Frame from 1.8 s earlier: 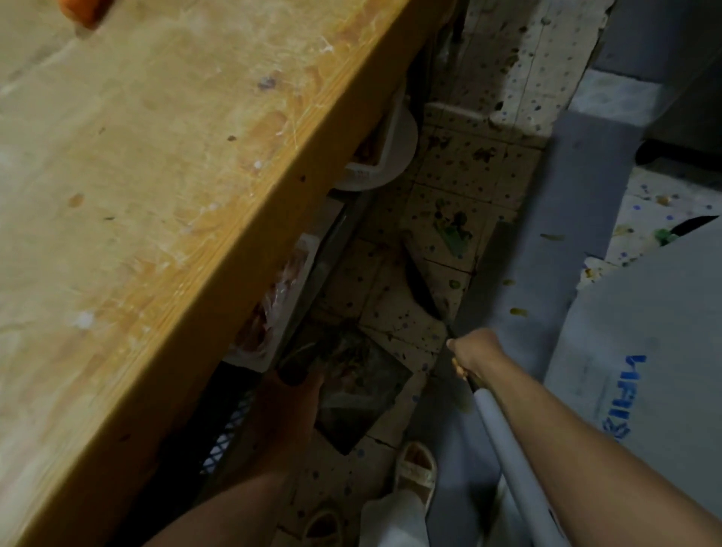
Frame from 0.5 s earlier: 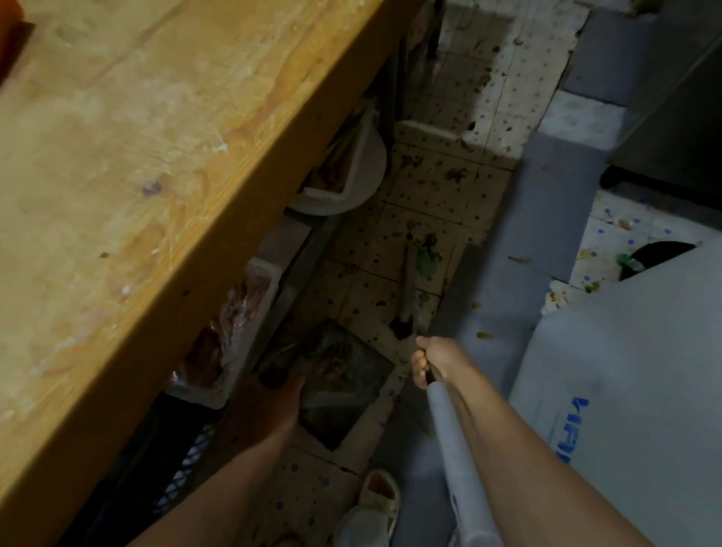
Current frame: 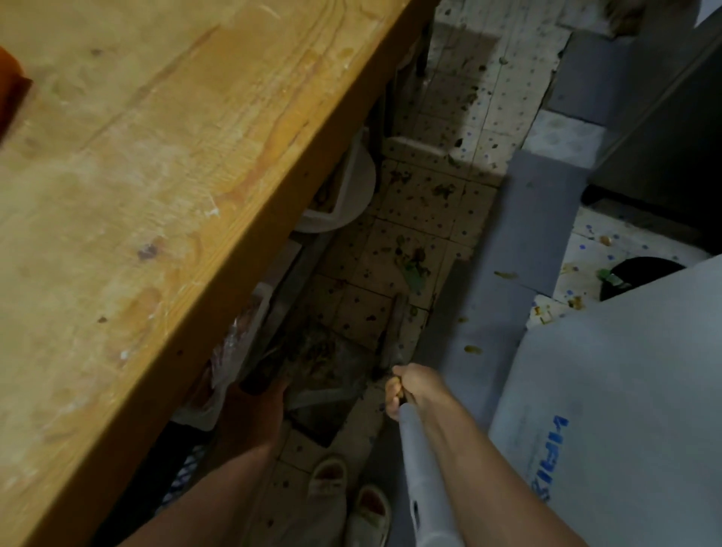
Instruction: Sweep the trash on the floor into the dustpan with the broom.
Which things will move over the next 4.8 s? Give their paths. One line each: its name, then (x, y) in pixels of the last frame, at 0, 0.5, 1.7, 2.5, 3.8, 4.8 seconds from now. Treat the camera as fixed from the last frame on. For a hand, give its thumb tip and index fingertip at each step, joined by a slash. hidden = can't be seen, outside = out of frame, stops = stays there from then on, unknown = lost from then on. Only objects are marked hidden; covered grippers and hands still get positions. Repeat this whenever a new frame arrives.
broom with gray handle: (400, 383) (395, 340) (364, 356) (397, 322) (450, 297) (429, 344)
long-handled dustpan: hidden (305, 377) (290, 405) (312, 360) (367, 313) (343, 331)
large green leaf scrap: (414, 276) (414, 276) (414, 276) (414, 276) hidden (409, 249)
right hand: (392, 372)/(393, 375) (389, 332)/(387, 337) (358, 351)/(360, 357) (393, 319)/(394, 330) (444, 300)/(447, 309) (430, 347)/(428, 353)

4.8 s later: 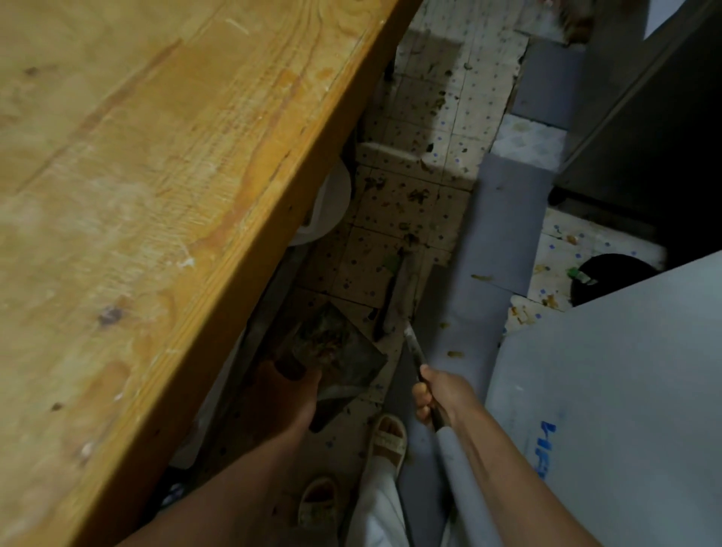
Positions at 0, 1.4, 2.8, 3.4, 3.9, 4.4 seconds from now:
broom with gray handle: (421, 367) (434, 322) (381, 355) (420, 305) (431, 291) (450, 239)
long-handled dustpan: (331, 359) (349, 339) (328, 349) (363, 310) (380, 284) (394, 257)
large green leaf scrap: (390, 263) hidden (405, 243) (425, 216) (430, 205) (447, 186)
left hand: (315, 358)/(268, 358) (331, 332)/(287, 329) (317, 346)/(271, 338) (351, 301)/(309, 301) (367, 268)/(325, 274) (379, 246)/(335, 254)
right hand: (421, 369)/(421, 378) (429, 327)/(429, 336) (381, 368)/(378, 370) (417, 312)/(418, 315) (430, 302)/(430, 305) (445, 244)/(447, 249)

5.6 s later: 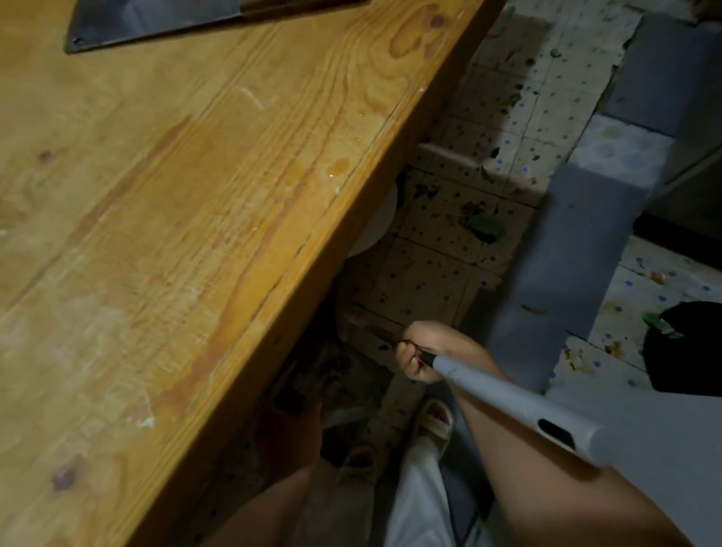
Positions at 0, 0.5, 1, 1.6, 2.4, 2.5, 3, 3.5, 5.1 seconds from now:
broom with gray handle: hidden (433, 307) (504, 263) (558, 277) (614, 250) (626, 254) (683, 277) (590, 322) (654, 195)
long-handled dustpan: (336, 389) (377, 339) (419, 295) (453, 281) (516, 231) (520, 227) (549, 210) (527, 198) (591, 141)
left hand: (314, 389)/(276, 405) (351, 341)/(314, 353) (397, 289)/(351, 302) (431, 277)/(423, 307) (497, 228)/(473, 230) (500, 225)/(476, 226) (530, 201)/(506, 203) (508, 196)/(479, 199) (571, 135)/(550, 138)

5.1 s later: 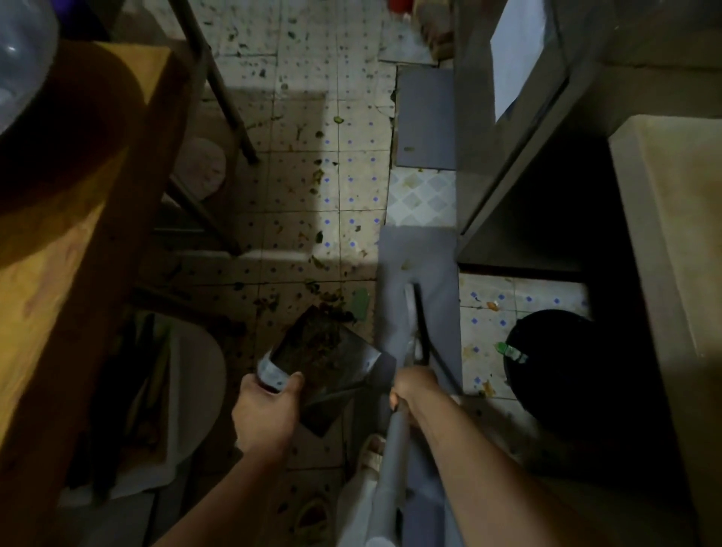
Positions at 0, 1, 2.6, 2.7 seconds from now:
broom with gray handle: (408, 372) (527, 398) hidden (531, 424)
long-handled dustpan: (322, 361) (415, 313) (445, 324) (445, 327)
left hand: (296, 369)/(278, 377) (393, 310)/(373, 307) (430, 323)/(408, 315) (429, 327)/(407, 319)
right hand: (403, 379)/(401, 380) (522, 396)/(511, 398) unknown

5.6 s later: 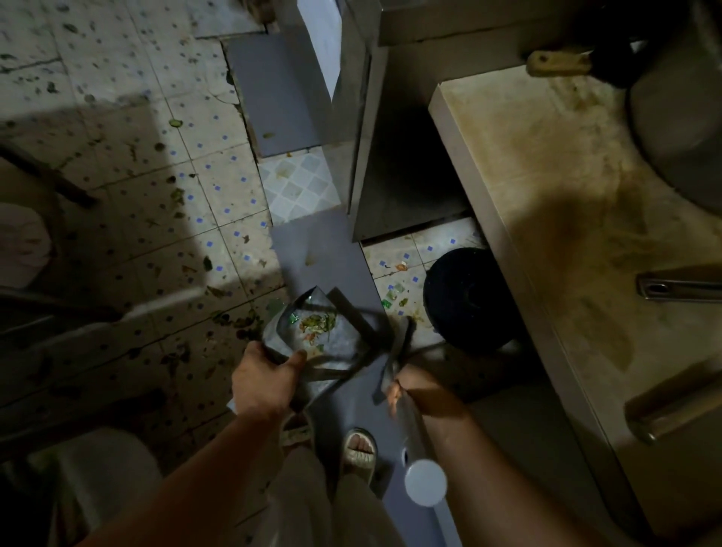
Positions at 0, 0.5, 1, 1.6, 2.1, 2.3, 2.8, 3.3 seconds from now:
broom with gray handle: hidden (405, 365) (385, 374) (405, 355) (421, 339) (435, 342) (457, 322) (464, 313)
long-handled dustpan: (317, 341) (300, 333) (288, 334) (324, 323) (338, 314) (341, 313) (364, 299) (382, 280)
left hand: (302, 349)/(282, 347) (291, 340)/(271, 337) (280, 334)/(260, 328) (315, 319)/(292, 319) (333, 318)/(316, 316) (343, 312)/(325, 314) (376, 290)/(357, 294) (406, 267)/(396, 270)

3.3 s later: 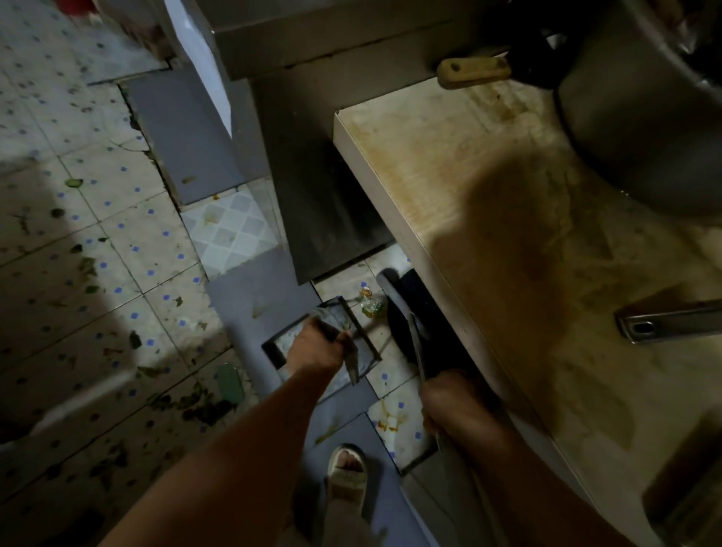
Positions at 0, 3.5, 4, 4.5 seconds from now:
broom with gray handle: (424, 378) (380, 414) (424, 405) (429, 374)
long-handled dustpan: (322, 352) (291, 371) (318, 364) (342, 349)
left hand: (348, 328)/(336, 336) (293, 360)/(277, 368) (335, 343)/(322, 347) (373, 319)/(373, 323)
right hand: (424, 378)/(431, 382) (381, 426)/(379, 432) (427, 420)/(424, 424) (413, 388)/(423, 379)

